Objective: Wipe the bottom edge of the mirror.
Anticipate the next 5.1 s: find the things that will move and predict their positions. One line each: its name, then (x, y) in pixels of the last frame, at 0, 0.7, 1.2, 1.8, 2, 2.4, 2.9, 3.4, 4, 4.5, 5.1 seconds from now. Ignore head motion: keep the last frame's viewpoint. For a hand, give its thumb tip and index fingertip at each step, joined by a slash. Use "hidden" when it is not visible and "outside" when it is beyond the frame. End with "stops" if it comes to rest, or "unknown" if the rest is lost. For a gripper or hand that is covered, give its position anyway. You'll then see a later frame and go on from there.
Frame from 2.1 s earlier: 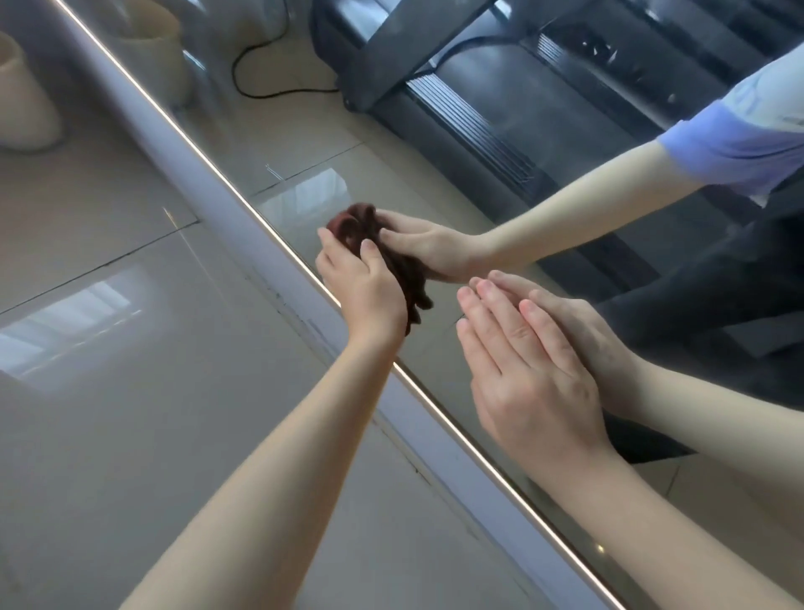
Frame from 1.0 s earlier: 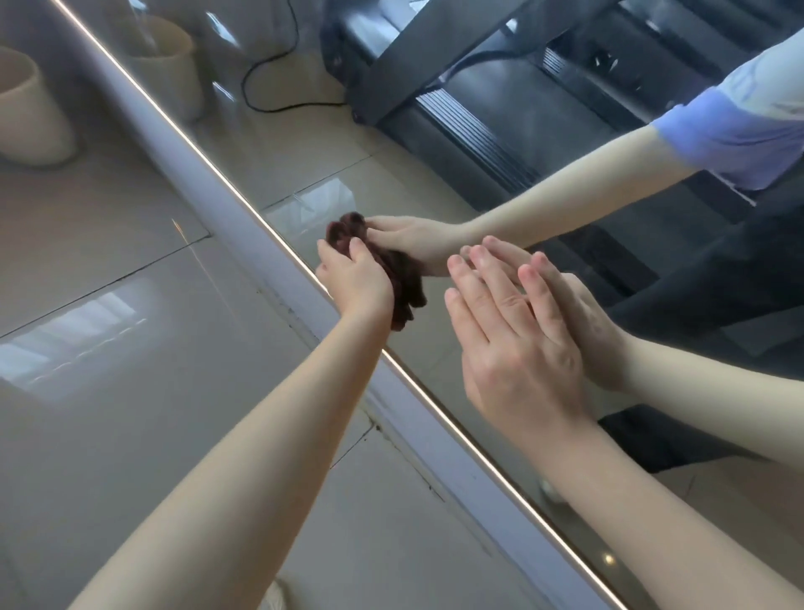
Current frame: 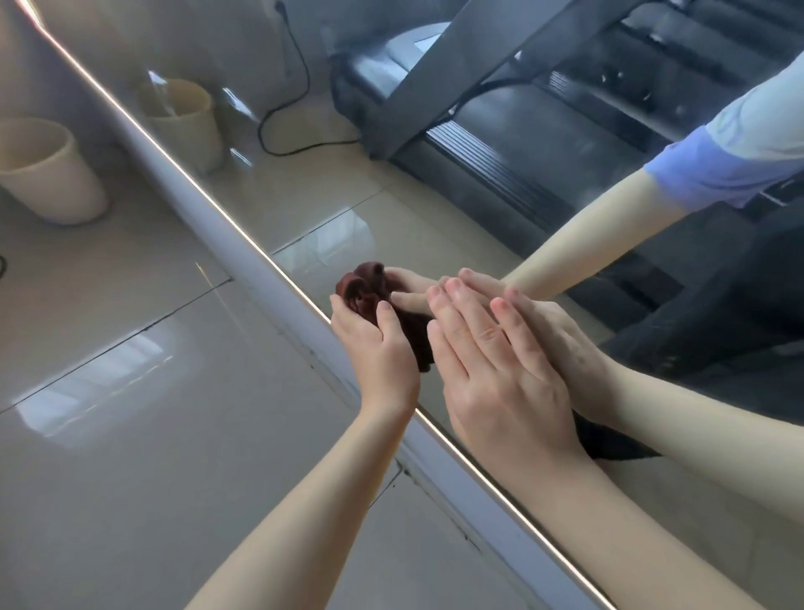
dark maroon cloth: (374, 309) (354, 286) (335, 278) (345, 294) (356, 296) (354, 286) (326, 280) (329, 274) (290, 226) (251, 170) (242, 157)
left hand: (376, 304)/(345, 285) (363, 290)/(315, 278) (333, 268)/(315, 262) (322, 268)/(323, 283) (326, 266)/(329, 277) (311, 255)/(314, 268) (304, 260)/(321, 263) (306, 253)/(307, 260) (267, 207)/(263, 212) (244, 154)/(230, 148) (229, 144)/(220, 141)
right hand: (458, 335)/(446, 288) (443, 334)/(428, 286) (405, 314)/(403, 281) (410, 317)/(403, 283) (412, 318)/(403, 281) (411, 322)/(400, 279) (381, 293)/(372, 254) (382, 292)/(372, 253) (357, 268)/(341, 222) (353, 266)/(339, 225) (306, 187)/(296, 149)

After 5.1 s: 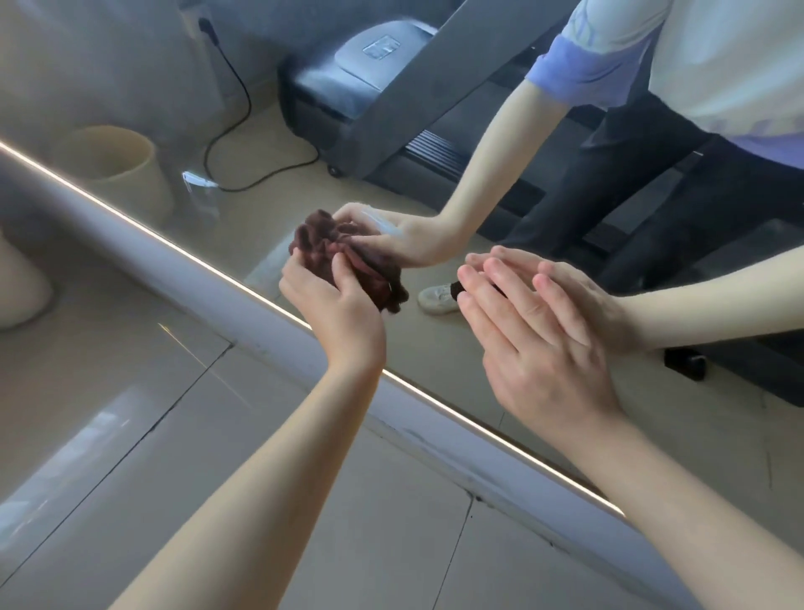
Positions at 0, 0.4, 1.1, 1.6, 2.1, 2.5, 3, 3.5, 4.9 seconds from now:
dark maroon cloth: (342, 262) (339, 225) (353, 243) (363, 233) (390, 230) (395, 222) (389, 215) (372, 276) (357, 273)
left hand: (332, 254)/(306, 246) (338, 216)/(314, 194) (326, 217)/(314, 218) (357, 222)/(331, 209) (403, 236)/(361, 196) (419, 225)/(379, 185) (415, 220)/(372, 172) (341, 260)/(319, 256) (310, 244)/(307, 257)
right hand: (495, 312)/(466, 268) (515, 306)/(483, 261) (513, 308)/(485, 259) (512, 308)/(484, 263) (519, 310)/(486, 262) (522, 305)/(490, 265) (525, 304)/(491, 262) (512, 304)/(480, 266) (457, 289)/(430, 254)

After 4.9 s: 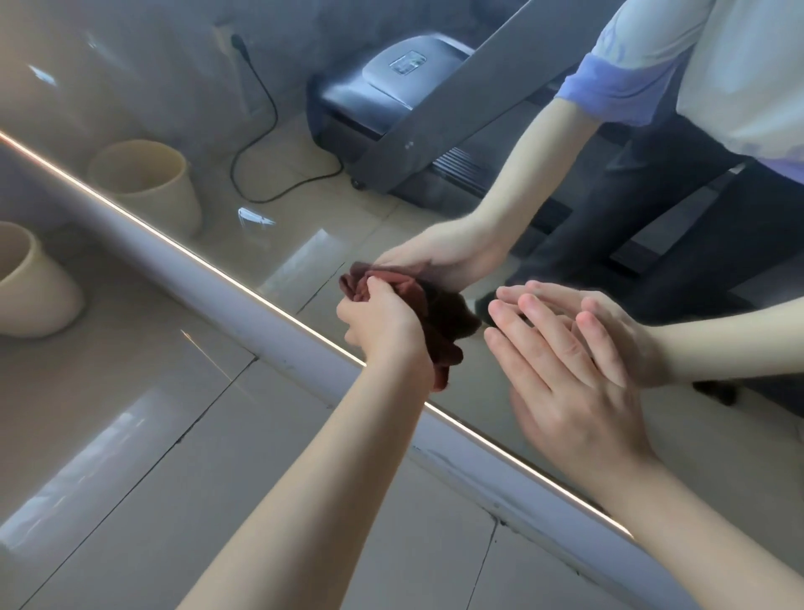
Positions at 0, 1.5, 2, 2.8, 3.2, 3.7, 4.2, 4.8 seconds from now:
dark maroon cloth: (408, 312) (263, 216) (278, 228) (246, 219) (237, 215) (231, 200) (209, 179) (126, 75)
left hand: (364, 284)/(357, 294) (240, 202)/(224, 193) (263, 219)/(242, 205) (213, 201)/(206, 201) (206, 201)/(200, 202) (213, 189)/(195, 178) (188, 164)/(172, 160) (131, 62)/(97, 35)
right hand: (527, 345)/(498, 307) (384, 249)/(354, 200) (362, 237)/(341, 203) (338, 230)/(321, 203) (303, 208)/(287, 178) (282, 201)/(269, 170) (241, 161)/(225, 134) (237, 152)/(225, 139)

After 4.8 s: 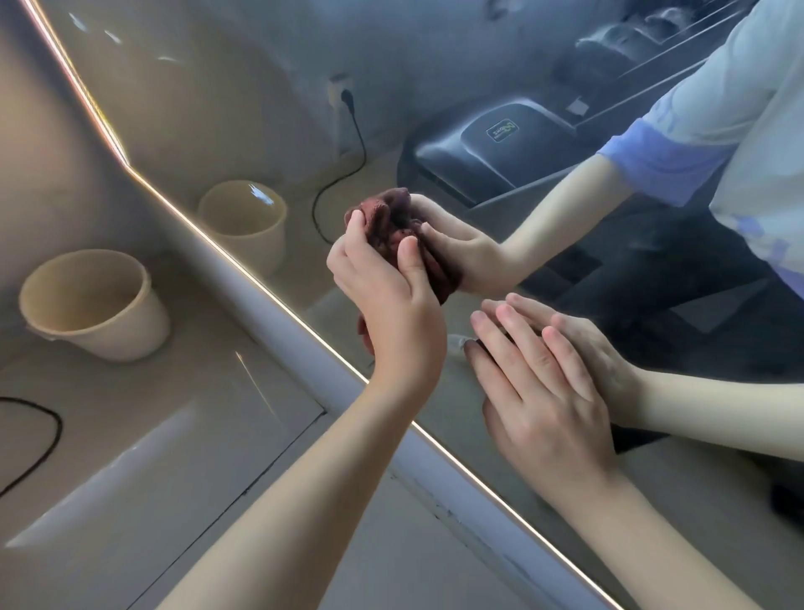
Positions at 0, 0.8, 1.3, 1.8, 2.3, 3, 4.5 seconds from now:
dark maroon cloth: (389, 249) (357, 245) (323, 248) (294, 234) (265, 203) (261, 204) (254, 203)
left hand: (403, 243)/(368, 207) (360, 241)/(337, 209) (298, 230)/(286, 227) (259, 217)/(259, 216) (245, 188)/(220, 193) (237, 187)/(232, 184) (234, 188)/(226, 189)
right hand: (503, 354)/(477, 325) (456, 289)/(440, 236) (415, 264)/(394, 217) (348, 215)/(335, 186) (334, 211)/(328, 185) (328, 223)/(307, 180) (307, 220)/(292, 180)

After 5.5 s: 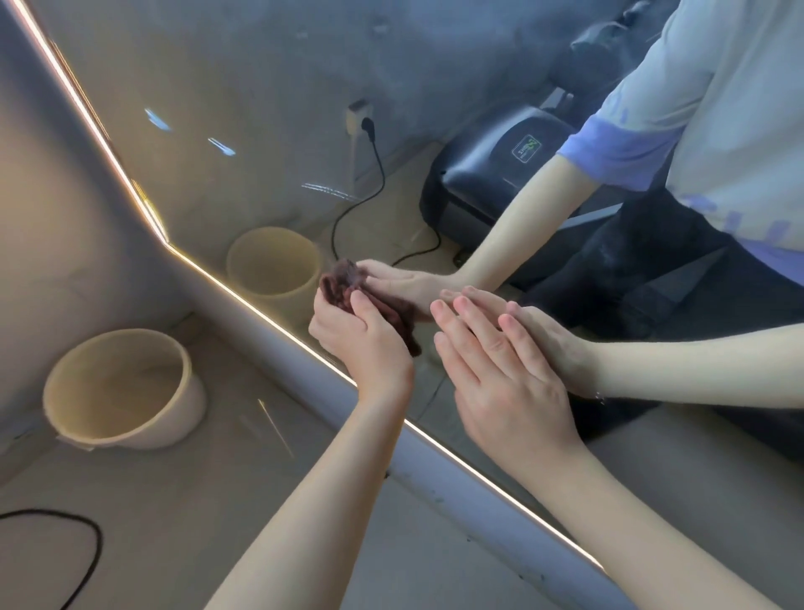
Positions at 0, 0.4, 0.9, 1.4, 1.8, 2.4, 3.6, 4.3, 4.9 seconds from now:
dark maroon cloth: (362, 304) (353, 312) (337, 247) (307, 208) (295, 203) (279, 189) (229, 179) (175, 132) (169, 127)
left hand: (350, 292)/(329, 278) (321, 289)/(306, 289) (324, 240)/(298, 225) (287, 191)/(263, 181) (262, 180)/(247, 179) (262, 175)/(242, 174) (200, 159)/(193, 160) (143, 105)/(141, 111) (134, 96)/(131, 103)
right hand: (464, 348)/(443, 300) (457, 346)/(433, 298) (450, 336)/(428, 297) (424, 301)/(401, 257) (416, 266)/(392, 213) (381, 241)/(358, 193) (299, 208)/(290, 170) (233, 160)/(213, 118) (235, 169)/(213, 126)

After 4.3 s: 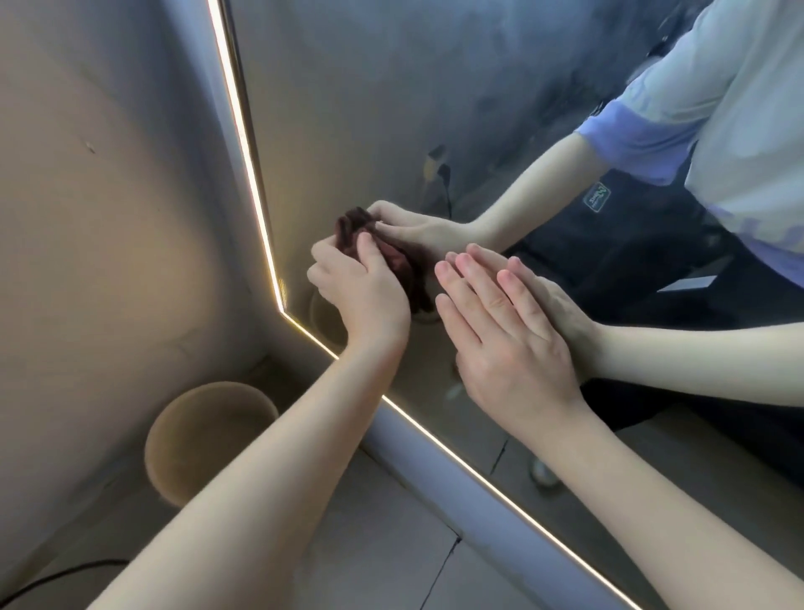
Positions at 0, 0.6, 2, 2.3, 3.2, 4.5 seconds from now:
dark maroon cloth: (379, 255) (376, 252) (357, 260) (341, 242) (328, 239) (349, 282)
left hand: (358, 233)/(346, 233) (356, 227)/(339, 225) (324, 222)/(276, 143) (319, 230)/(279, 149) (288, 243)/(268, 159) (283, 243)/(272, 167)
right hand: (466, 307)/(450, 264) (464, 314)/(448, 271) (380, 286)/(343, 245) (373, 237)/(353, 199) (329, 236)/(340, 213) (357, 287)/(341, 254)

